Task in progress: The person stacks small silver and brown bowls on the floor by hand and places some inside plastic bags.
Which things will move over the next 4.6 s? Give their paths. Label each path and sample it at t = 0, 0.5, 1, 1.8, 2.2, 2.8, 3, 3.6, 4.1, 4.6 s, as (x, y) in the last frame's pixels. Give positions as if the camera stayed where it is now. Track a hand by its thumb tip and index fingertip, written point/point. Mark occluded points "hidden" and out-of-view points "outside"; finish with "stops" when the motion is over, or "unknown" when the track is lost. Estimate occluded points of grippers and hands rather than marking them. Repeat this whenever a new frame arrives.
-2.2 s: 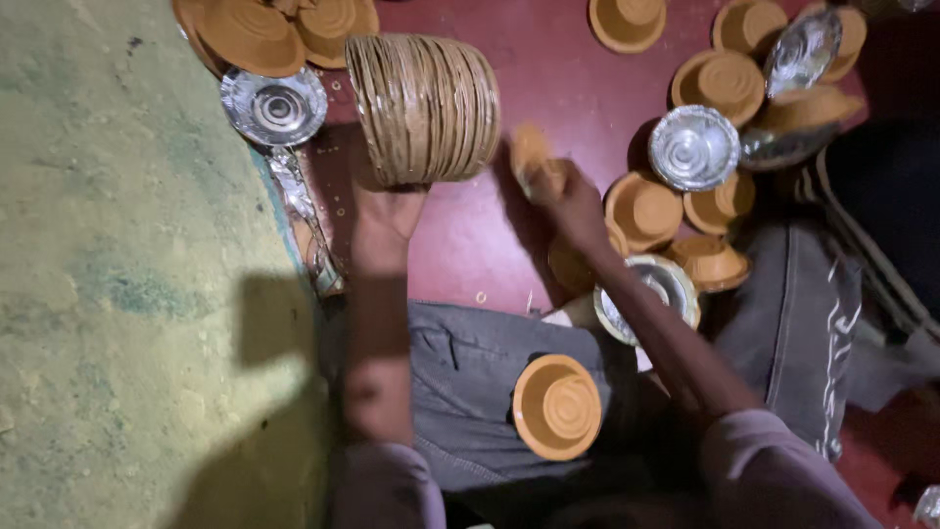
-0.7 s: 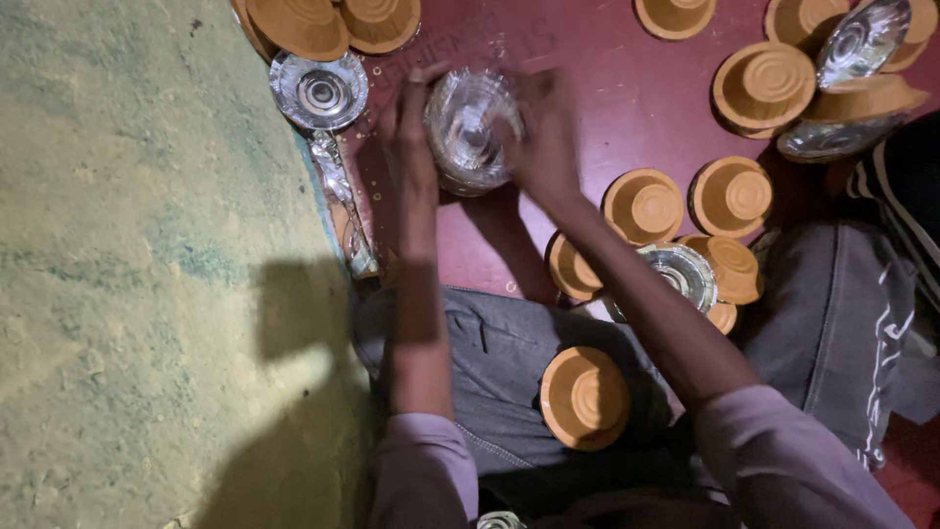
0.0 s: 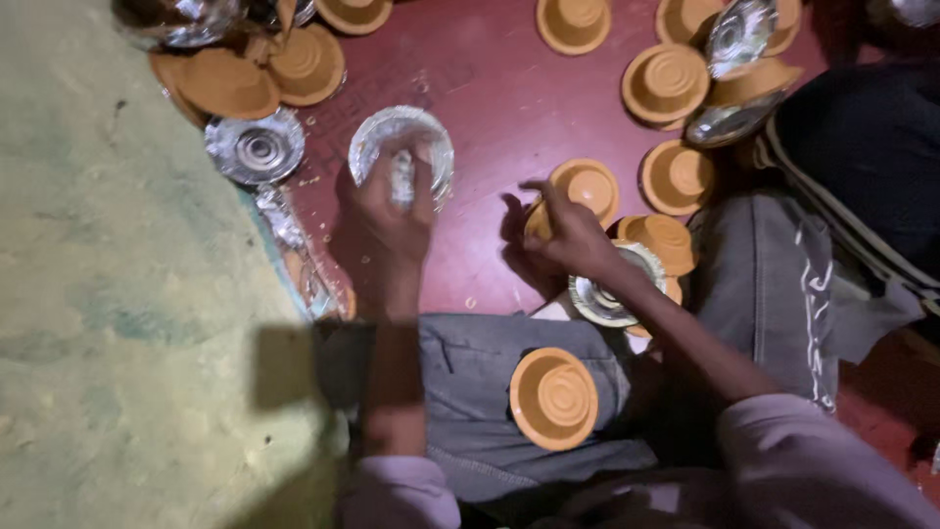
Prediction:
stack of silver and brown bowls: hidden (575, 214) (618, 244) (599, 236) (550, 205) (567, 217) (559, 210) (568, 185) (562, 216) (615, 231)
brown paper bowl: (554, 398) (554, 398) (554, 398) (554, 398) (554, 398) (554, 398) (554, 398) (562, 407) (627, 307) hidden
brown paper bowl: (585, 191) (598, 169) hidden hidden hidden hidden hidden hidden hidden hidden
brown paper bowl: (677, 176) (677, 176) (677, 176) (677, 176) (677, 176) (608, 186) (619, 197) hidden hidden hidden
brown paper bowl: (658, 242) (658, 242) (730, 194) hidden hidden hidden hidden hidden hidden hidden
brown paper bowl: (664, 297) (664, 297) (664, 297) (666, 304) (649, 265) hidden hidden hidden hidden hidden
left hand: (424, 151)/(422, 136) (543, 199)/(542, 175) (601, 253)/(600, 212) (584, 241)/(578, 171) (532, 203)/(542, 183) (549, 200)/(532, 174) (535, 204)/(526, 186) (543, 186)/(532, 160) (551, 207)/(546, 183) (581, 229)/(583, 183)
right hand: (528, 244)/(534, 191) (589, 197)/(593, 144) (696, 206)/(705, 166) (656, 271)/(670, 219) (623, 286)/(657, 226) (594, 251)/(620, 196) (605, 233)/(642, 190) (569, 435)/(562, 356) (626, 306)/(622, 272) (638, 256)/(641, 196)

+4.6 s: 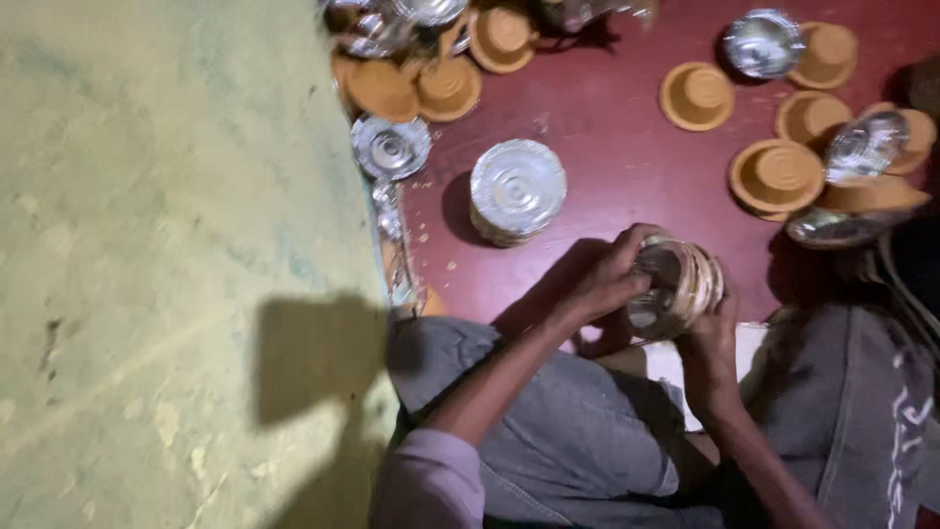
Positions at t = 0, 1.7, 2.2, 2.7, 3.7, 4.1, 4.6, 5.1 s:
stack of silver and brown bowls: (673, 288) hidden hidden hidden (635, 347) (638, 343) (642, 338) (654, 319)
left hand: (639, 282)/(650, 241) (671, 287)/(668, 250) (672, 288)/(676, 255) (682, 311)/(686, 285) (681, 321)/(685, 308) (685, 326)/(689, 310) (673, 328)/(687, 303) (672, 314)/(677, 294)
right hand: (694, 308)/(705, 260) outside (410, 107)/(370, 146) (547, 66)/(484, 60) (602, 115)/(560, 86) outside (637, 30)/outside (603, 24)/outside

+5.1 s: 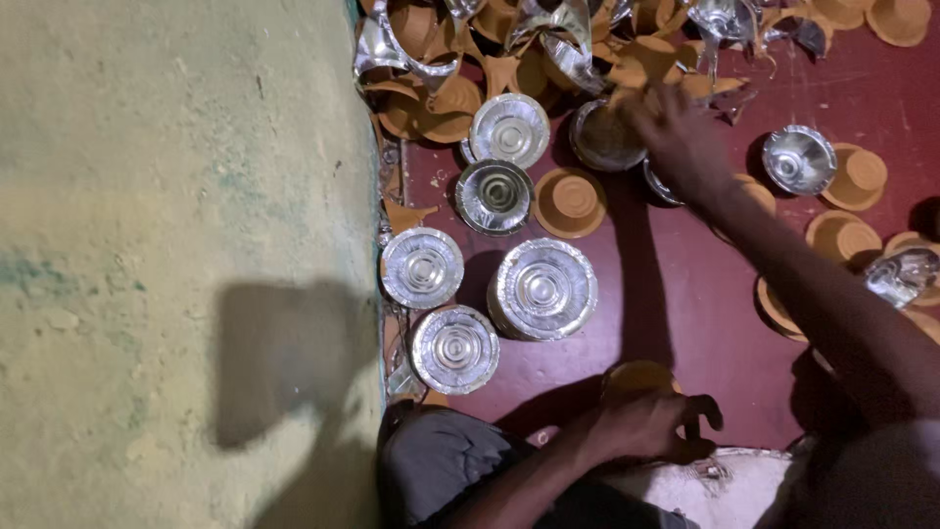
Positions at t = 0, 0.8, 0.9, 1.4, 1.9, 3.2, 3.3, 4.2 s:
stack of silver and brown bowls: (685, 451) (712, 422) (686, 404) (672, 471) (667, 434) (642, 358) (634, 371) (666, 385)
left hand: (707, 453)/(712, 425) (706, 404)/(703, 369) (681, 393)/(673, 371) (670, 446)/(672, 419) (665, 424)/(688, 401) (619, 348)/(626, 305) (619, 354)/(627, 308) (654, 366)/(654, 336)
right hand: (649, 127)/(626, 99) (800, 401)/(754, 379) (741, 351)/(775, 324) (724, 230)/(762, 181) (664, 288)/(721, 226) (671, 323)/(685, 305) (676, 330)/(665, 324) (731, 339)/(724, 317)

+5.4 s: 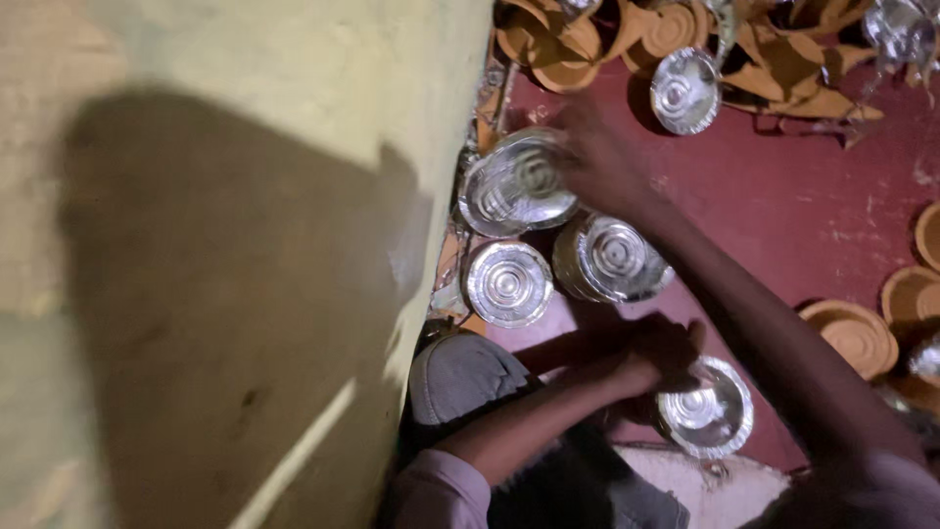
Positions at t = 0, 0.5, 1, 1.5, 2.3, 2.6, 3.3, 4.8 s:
tall stack of foil-lined bowls: (617, 257) (617, 257) (617, 257) (617, 257) (636, 219) (653, 235) stops
stack of silver and brown bowls: (703, 407) (729, 381) (751, 355) (629, 208) hidden hidden hidden hidden
stack of silver and brown bowls: hidden hidden hidden hidden hidden hidden (643, 373) (680, 414)
brown paper bowl: (852, 338) (852, 338) (825, 312) (694, 397) hidden hidden hidden hidden
left hand: (689, 386)/(692, 335) (713, 374)/(755, 347) (728, 323)/(746, 289) (614, 196)/(598, 173) (631, 209)/(640, 166) (582, 146)/(591, 127) (638, 367)/(654, 339) (671, 393)/(693, 363)
right hand: (550, 168)/(542, 145) (903, 265)/outside (809, 288)/(886, 280) (684, 414)/(719, 358) (729, 186)/(729, 163) (689, 328)/(750, 292) (805, 413)/(816, 409) (789, 350)/(803, 337)

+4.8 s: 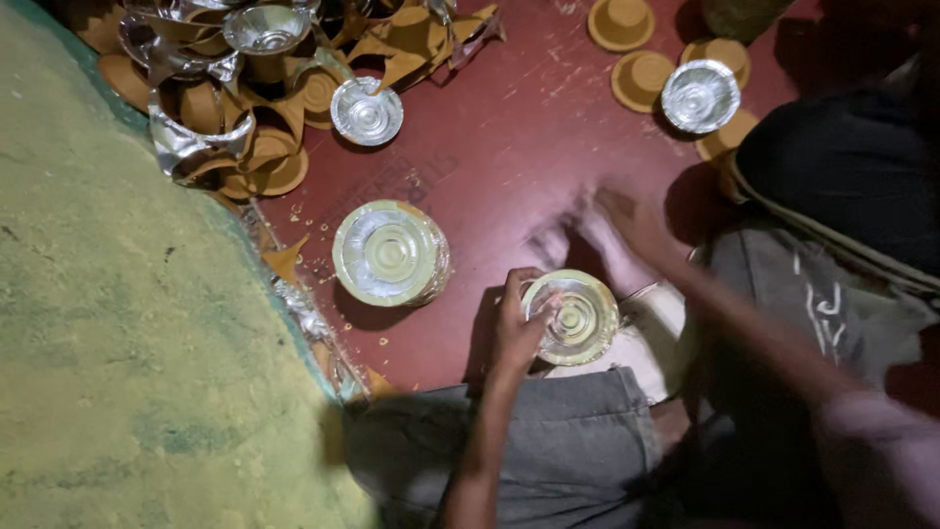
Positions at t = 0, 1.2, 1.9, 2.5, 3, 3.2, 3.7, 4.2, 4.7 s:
stack of silver and brown bowls: (568, 317) (511, 336) (544, 317) (538, 297) (550, 298) (527, 290) (570, 323) (599, 390) (551, 317)
brown paper bowl: hidden (377, 343) (377, 343) (377, 343) (377, 343) (377, 343) (377, 343) (419, 341) hidden
left hand: (550, 309)/(540, 277) (496, 298)/(488, 288) (533, 297)/(524, 282) (524, 298)/(517, 275) (532, 287)/(521, 273) (505, 280)/(484, 260) (535, 322)/(518, 286) (591, 385)/(624, 357) (528, 297)/(510, 266)
right hand: (593, 199)/(595, 180) (605, 254)/(622, 210) (567, 285)/(559, 259) (595, 208)/(599, 181) (598, 257)/(609, 217) (581, 299)/(579, 250) (542, 321)/(524, 296) (485, 353)/(473, 336) (554, 291)/(543, 299)

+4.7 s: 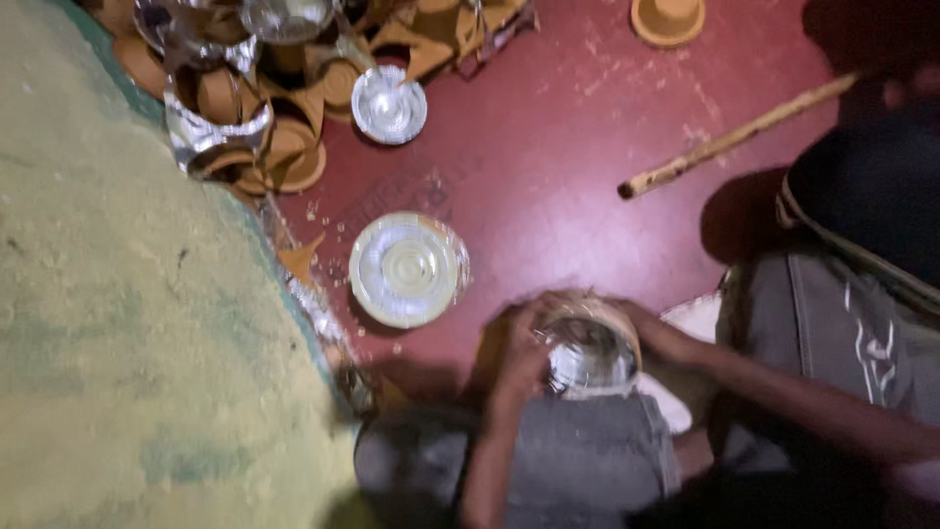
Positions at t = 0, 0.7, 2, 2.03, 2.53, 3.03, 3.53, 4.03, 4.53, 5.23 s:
stack of silver and brown bowls: (587, 347) (557, 350) (535, 410) (533, 411) (534, 397) (579, 380) (581, 362) (817, 409) (809, 435) (793, 417)
left hand: (565, 326)/(546, 291) (549, 325)/(539, 305) (521, 390)/(515, 352) (521, 391)/(514, 352) (529, 384)/(509, 352) (561, 371)/(549, 327) (577, 356)/(559, 323) outside/(728, 425) outside/(737, 424) (771, 514)/(754, 436)
right hand: (591, 318)/(578, 323) (557, 296)/(555, 270) (557, 358)/(556, 293) (559, 357)/(554, 296) (561, 342)/(520, 329) (610, 414)/(604, 352) (648, 361)/(617, 351) (809, 368)/(793, 346) (781, 352)/(766, 333) (768, 348)/(752, 330)

